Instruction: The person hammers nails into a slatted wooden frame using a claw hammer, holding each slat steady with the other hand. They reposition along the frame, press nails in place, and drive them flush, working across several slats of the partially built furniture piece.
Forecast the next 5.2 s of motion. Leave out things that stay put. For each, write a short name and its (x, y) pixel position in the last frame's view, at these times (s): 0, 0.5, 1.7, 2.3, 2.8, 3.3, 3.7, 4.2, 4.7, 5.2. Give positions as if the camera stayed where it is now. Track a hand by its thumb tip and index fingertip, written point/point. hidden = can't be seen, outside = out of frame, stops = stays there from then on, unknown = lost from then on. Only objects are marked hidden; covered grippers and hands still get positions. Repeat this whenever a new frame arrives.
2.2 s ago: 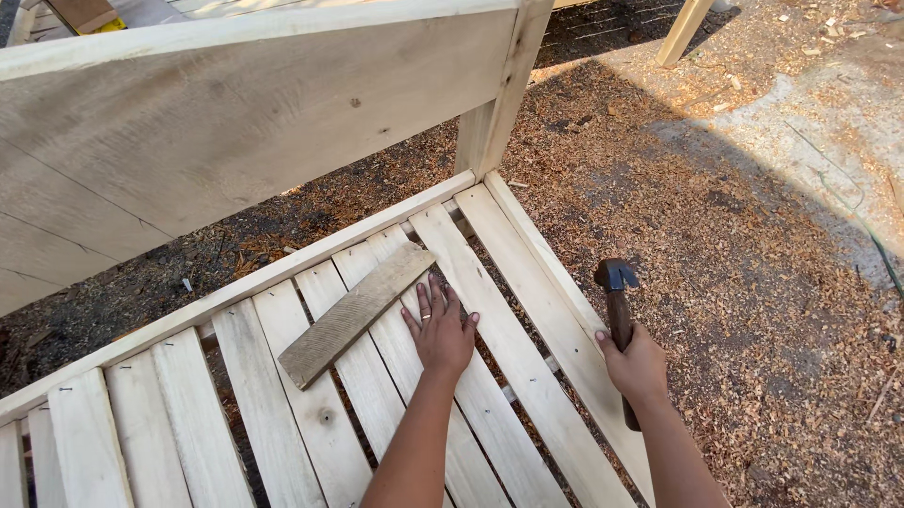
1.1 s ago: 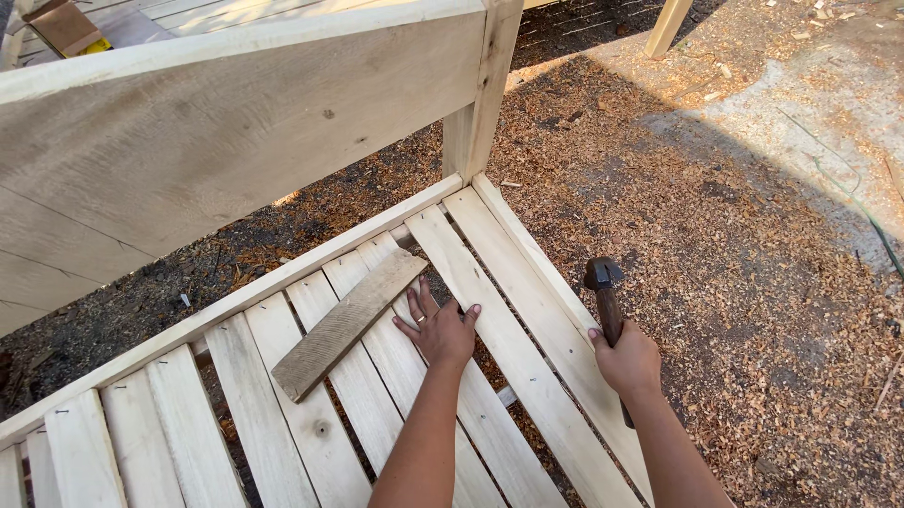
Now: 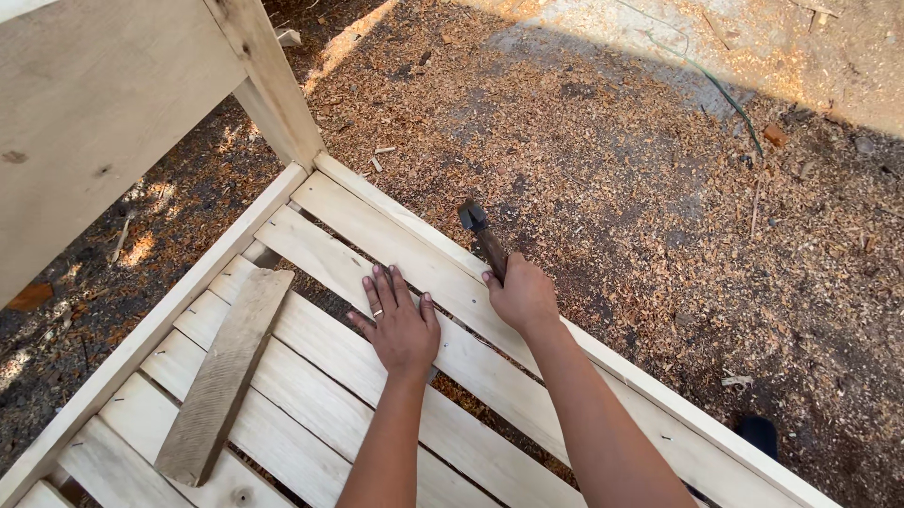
claw hammer with dark wooden handle: (492, 251) (450, 215) (308, 253) stops
left hand: (425, 296)/(391, 268) (397, 276)/(351, 260) (387, 291)/(356, 282) (396, 296)/(362, 286) (418, 303)/(388, 302) (416, 293)/(385, 291) (372, 281)/(338, 276) (337, 308)/(295, 333) outside outside
right hand: (485, 275)/(510, 278) (450, 238)/(472, 233) (370, 217)/(382, 201) (378, 220)/(390, 201) (391, 224)/(405, 204) (387, 221)/(405, 203) (344, 212)/(366, 192) (308, 207)/(320, 184) (385, 261)/(371, 233) outside

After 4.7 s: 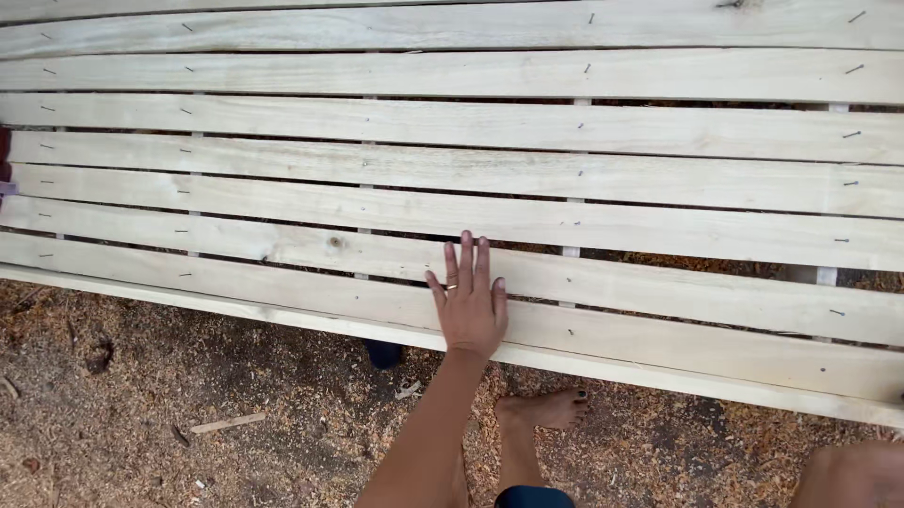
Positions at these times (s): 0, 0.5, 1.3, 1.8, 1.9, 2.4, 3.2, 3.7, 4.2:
left hand: (499, 280)/(482, 238) (368, 286)/(353, 241) (388, 326)/(393, 274) (389, 323)/(395, 273) (388, 323)/(393, 273) (388, 325)/(392, 277) (378, 333)/(380, 279) (375, 328)/(379, 277) (371, 327)/(374, 277)
right hand: (864, 427)/outside (449, 291)/(473, 255) (466, 317)/(483, 278) (462, 320)/(480, 279) (460, 321)/(479, 278) (460, 329)/(477, 285) (456, 328)/(471, 289) stops

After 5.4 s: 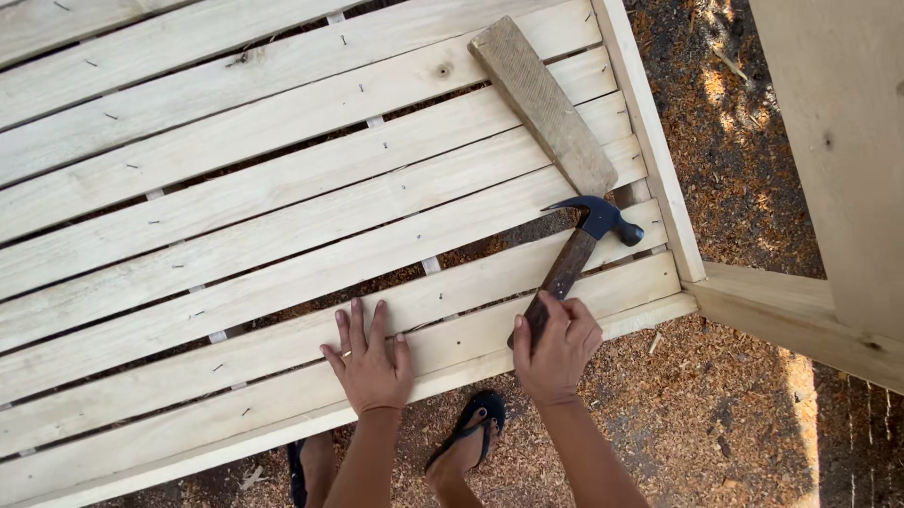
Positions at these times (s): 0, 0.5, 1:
claw hammer with dark wooden handle: (571, 262) (597, 264) (613, 279)
left hand: (397, 339)/(379, 305) (536, 306)/(523, 265) (538, 273)/(524, 231)
right hand: (517, 316)/(544, 291) (576, 290)/(590, 265) (591, 295)/(591, 277)

